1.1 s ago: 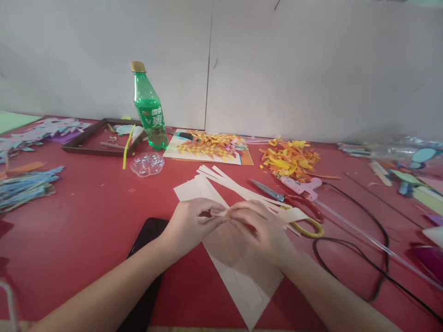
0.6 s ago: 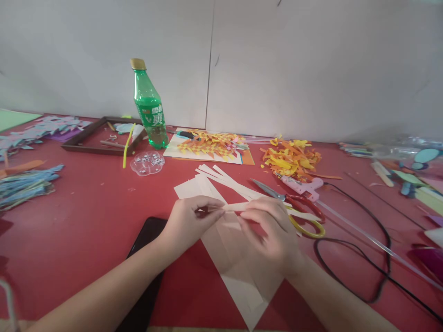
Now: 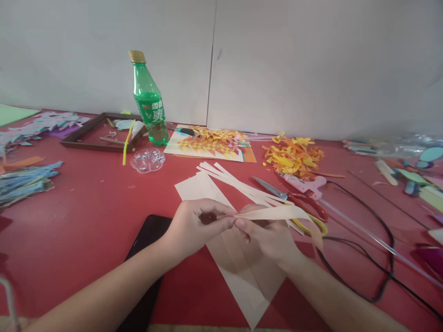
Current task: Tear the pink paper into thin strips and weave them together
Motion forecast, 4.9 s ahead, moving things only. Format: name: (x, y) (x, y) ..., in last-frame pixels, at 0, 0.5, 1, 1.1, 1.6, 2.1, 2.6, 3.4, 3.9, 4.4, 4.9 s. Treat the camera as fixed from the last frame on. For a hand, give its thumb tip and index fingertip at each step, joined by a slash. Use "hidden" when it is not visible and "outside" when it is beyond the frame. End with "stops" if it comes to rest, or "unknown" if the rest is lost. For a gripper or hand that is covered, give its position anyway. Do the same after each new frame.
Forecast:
long pale pink paper strip: (284, 212) (285, 212) (284, 209) (283, 207) (280, 209) (292, 201) (282, 208) (281, 204) (279, 207) (278, 214) (292, 200)
left hand: (235, 219)/(236, 218) (234, 218)/(230, 210) (233, 216)/(227, 213) (232, 215)/(227, 212) (233, 217)/(234, 229) (225, 211)/(222, 221) (234, 219)/(231, 205) (231, 213)/(228, 204) (234, 216)/(228, 206) (232, 221)/(232, 210) (215, 195)/(208, 191)
right hand: (237, 219)/(236, 225) (242, 211)/(242, 225) (243, 211)/(242, 223) (243, 210)/(243, 224) (238, 214)/(235, 224) (250, 202)/(248, 211) (238, 215)/(238, 225) (241, 211)/(242, 221) (240, 213)/(239, 222) (237, 218)/(237, 226) (251, 201)/(254, 212)

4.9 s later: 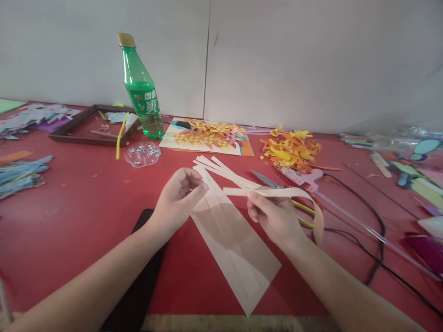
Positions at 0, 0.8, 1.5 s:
long pale pink paper strip: (288, 192) (274, 191) (267, 192)
left hand: (211, 188)/(204, 184) (226, 207)/(222, 198) (232, 213)/(230, 219)
right hand: (248, 193)/(250, 204) (235, 203)/(238, 214) (231, 210)/(235, 219)

